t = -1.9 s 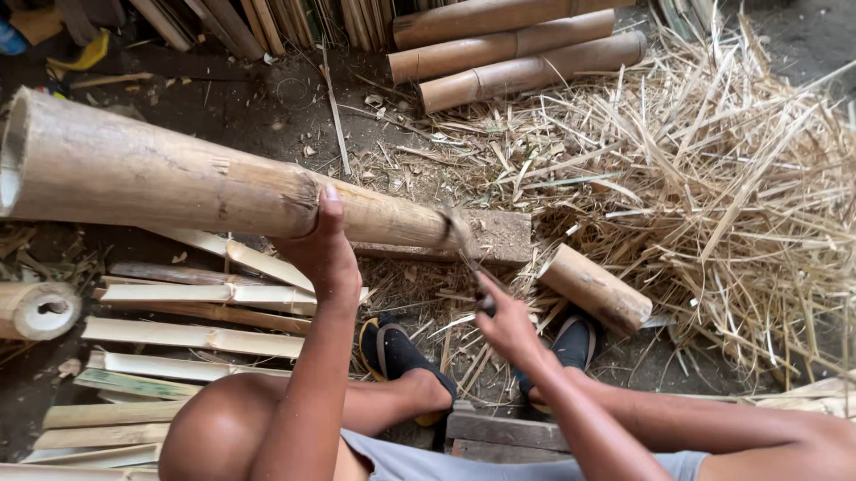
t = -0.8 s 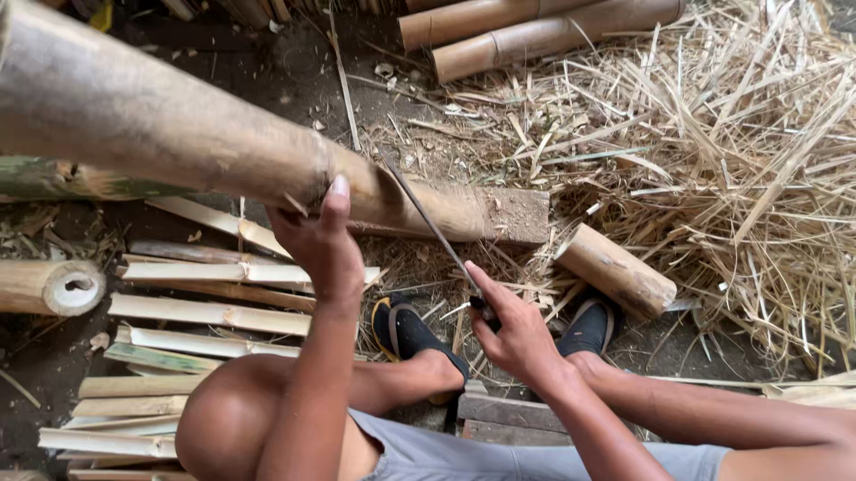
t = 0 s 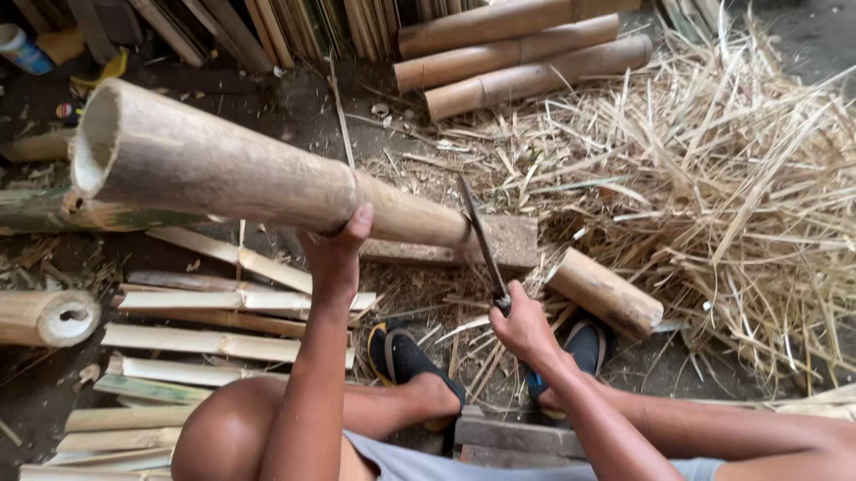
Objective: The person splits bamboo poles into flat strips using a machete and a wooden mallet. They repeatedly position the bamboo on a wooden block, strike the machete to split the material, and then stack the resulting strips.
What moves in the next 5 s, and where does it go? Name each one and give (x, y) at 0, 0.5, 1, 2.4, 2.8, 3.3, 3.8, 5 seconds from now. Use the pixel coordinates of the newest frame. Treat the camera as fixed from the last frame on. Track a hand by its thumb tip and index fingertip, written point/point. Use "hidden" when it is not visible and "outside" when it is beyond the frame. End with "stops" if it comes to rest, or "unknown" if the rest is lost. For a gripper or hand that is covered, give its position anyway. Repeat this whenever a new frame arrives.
long tan bamboo pole: (261, 179) (260, 170) (261, 176) (260, 186) (258, 177) (251, 194) (257, 170) (247, 203)
machete with dark blade: (483, 246) (471, 250) (455, 255) (462, 257) (494, 252) (491, 243) (494, 256) (447, 266)
left hand: (364, 204)/(312, 169) (348, 203)/(304, 169) (343, 196)/(292, 175) (339, 194)/(277, 193) (341, 190)/(273, 190) (334, 190)/(270, 190) (345, 188)/(293, 164) (357, 220)/(306, 198)
right hand: (493, 306)/(504, 297) (493, 306)/(503, 293) (486, 311)/(490, 295) (479, 302)/(487, 292) (491, 306)/(503, 295) (490, 300)/(503, 292) (501, 301)/(513, 287) (477, 327)/(484, 311)

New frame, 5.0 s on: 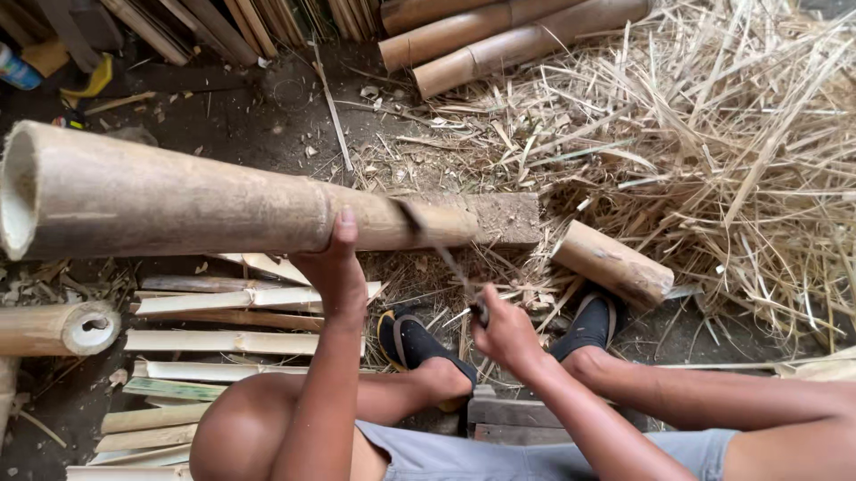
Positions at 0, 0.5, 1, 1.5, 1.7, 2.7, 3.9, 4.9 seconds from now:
long tan bamboo pole: (234, 210) (239, 194) (242, 214) (227, 187) (224, 188) (232, 188) (420, 236) (336, 119)
machete with dark blade: (445, 258) (486, 243) (485, 258) (455, 258) (454, 245) (431, 256) (494, 237) (495, 240)
left hand: (346, 218)/(294, 201) (343, 212)/(304, 199) (341, 210)/(288, 189) (358, 204)/(307, 180) (347, 202)/(298, 185) (357, 196)/(283, 196) (436, 247)/(415, 241) (362, 136)/(308, 106)
right hand: (481, 317)/(487, 300) (493, 304)/(501, 287) (501, 304)/(510, 291) (470, 307)/(479, 289) (472, 313)/(479, 295) (471, 316)/(481, 302) (492, 297)/(498, 293) (495, 295)/(503, 292)

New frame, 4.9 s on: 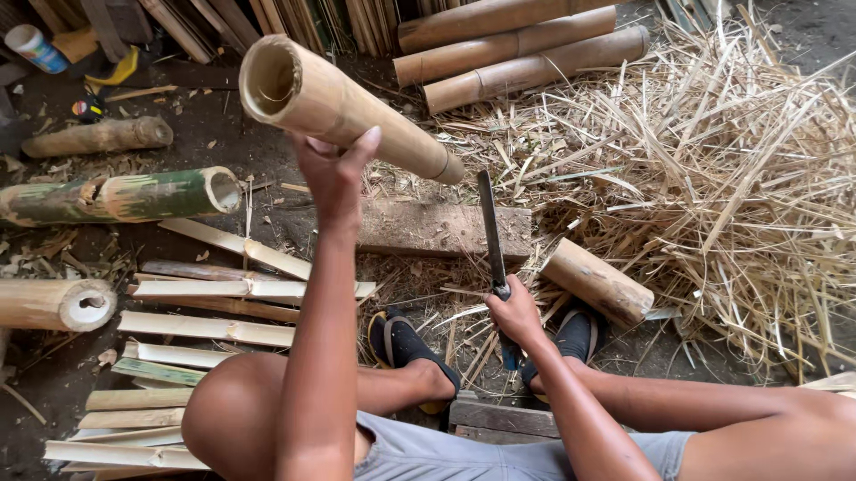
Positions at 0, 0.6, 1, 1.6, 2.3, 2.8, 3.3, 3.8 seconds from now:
long tan bamboo pole: (350, 114) (253, 128) (293, 198) (280, 205) (269, 205) (260, 193) (264, 199) (271, 197)
machete with dark blade: (492, 240) (483, 229) (404, 232) (444, 205) (386, 234) (387, 222) (413, 233) (475, 244)
left hand: (373, 129)/(326, 100) (285, 111)/(209, 107) (333, 190)/(294, 176) (323, 201)/(266, 174) (306, 199)/(266, 167) (309, 190)/(277, 163) (316, 198)/(273, 168) (299, 195)/(276, 170)
right hand: (489, 293)/(497, 291) (484, 292)/(495, 281) (449, 300)/(451, 279) (455, 278)/(464, 264) (445, 305)/(452, 289) (436, 307)/(443, 285) (449, 294)/(455, 276) (488, 290)/(491, 276)

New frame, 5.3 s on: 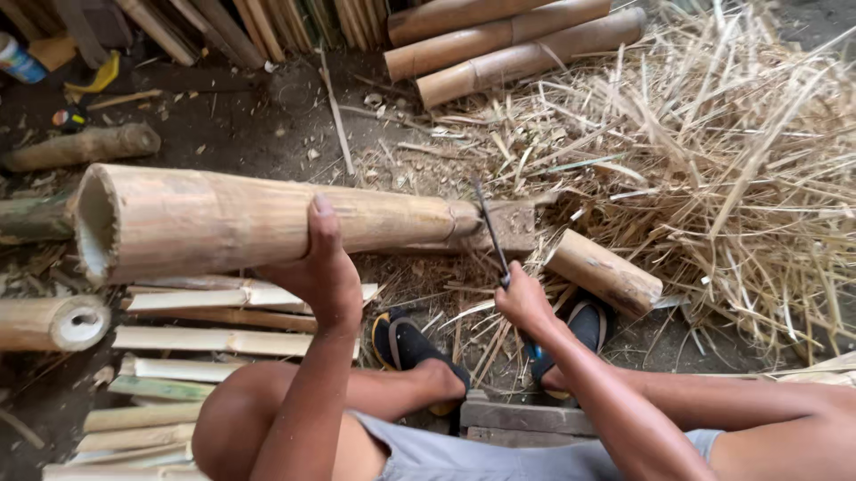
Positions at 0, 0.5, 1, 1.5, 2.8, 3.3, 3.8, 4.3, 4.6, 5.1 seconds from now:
long tan bamboo pole: (274, 222) (264, 209) (254, 217) (252, 210) (265, 217) (256, 214) (251, 219) (283, 190) (271, 216) (260, 215)
machete with dark blade: (492, 237) (492, 233) (478, 233) (495, 241) (474, 249) (426, 253) (392, 253) (480, 224) (401, 253) (420, 240)
left hand: (325, 202)/(278, 200) (309, 191)/(262, 196) (291, 198)/(232, 198) (288, 195)/(248, 179) (265, 213)/(193, 200) (252, 197)/(207, 189) (263, 195)/(217, 199) (269, 193)/(216, 180) (277, 238)/(221, 183) (248, 234)/(191, 183)
right hand: (496, 284)/(504, 275) (490, 291)/(497, 275) (484, 300)/(485, 288) (505, 294)/(516, 274) (489, 309)/(482, 256) (471, 321)/(457, 261) (456, 321)/(445, 274) (498, 299)/(496, 246) (465, 333)/(456, 277) (475, 308)/(459, 256)

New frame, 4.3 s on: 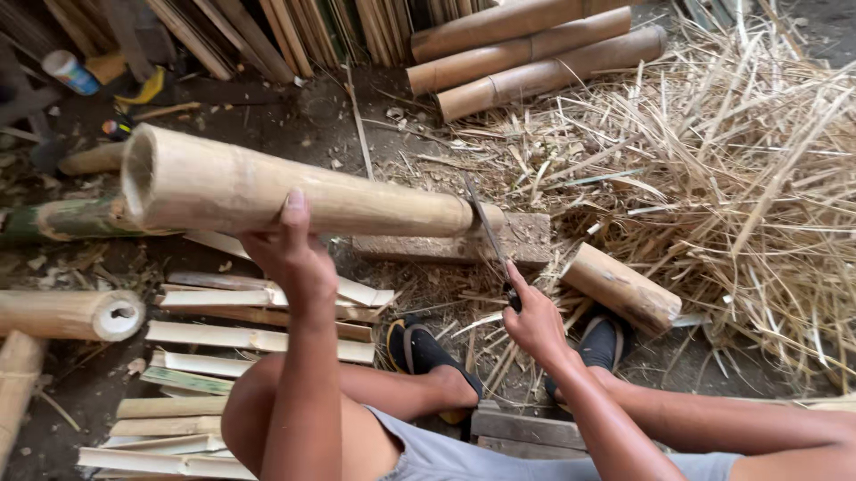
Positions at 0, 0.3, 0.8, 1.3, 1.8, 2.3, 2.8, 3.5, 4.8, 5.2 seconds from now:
long tan bamboo pole: (308, 199) (296, 221) (287, 220) (283, 230) (284, 224) (287, 231) (280, 228) (276, 246) (268, 233) (266, 198)
machete with dark blade: (491, 239) (414, 263) (433, 252) (466, 262) (481, 258) (502, 263) (468, 266) (435, 256) (391, 267) (490, 255)
left hand: (295, 201)/(247, 188) (302, 241)/(253, 190) (276, 236)/(226, 189) (269, 225)/(233, 196) (260, 218)/(228, 216) (266, 229)/(227, 216) (289, 242)/(212, 214) (273, 276)/(257, 207) (280, 229)/(231, 212) (279, 198)/(237, 177)
right hand: (507, 313)/(506, 262) (473, 344)/(466, 288) (484, 320)/(469, 268) (488, 320)/(479, 265) (490, 314)/(488, 263) (508, 317)/(511, 276) (489, 329)/(492, 284) (468, 306)/(460, 262) (449, 339)/(442, 291) (500, 303)/(506, 274)

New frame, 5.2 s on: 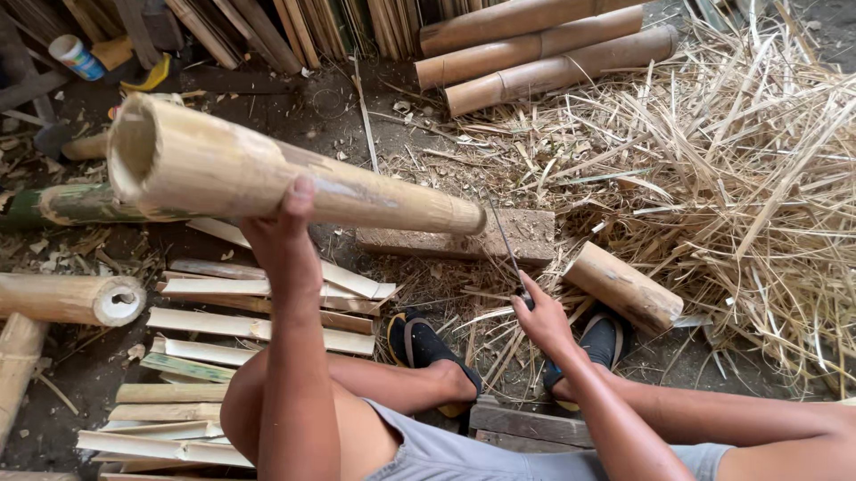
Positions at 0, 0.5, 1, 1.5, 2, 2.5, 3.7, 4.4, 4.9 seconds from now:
long tan bamboo pole: (294, 184) (306, 210) (300, 222) (276, 232) (283, 218) (286, 221) (270, 220) (268, 213) (266, 207)
machete with dark blade: (508, 250) (440, 245) (441, 262) (403, 263) (396, 260) (410, 255) (465, 247) (429, 252) (479, 261)
left hand: (307, 185)/(267, 163) (340, 211)/(288, 179) (340, 217)/(288, 193) (301, 217)/(247, 221) (321, 205)/(248, 212) (310, 206)/(233, 225) (255, 227)/(226, 202) (267, 225)/(230, 198) (269, 216)/(237, 197)
right hand: (516, 298)/(524, 270) (482, 333)/(479, 282) (481, 333)/(472, 283) (467, 340)/(459, 294) (454, 335)/(449, 293) (452, 320)/(449, 276) (474, 307)/(479, 262) (466, 321)/(464, 272) (489, 317)/(495, 279)

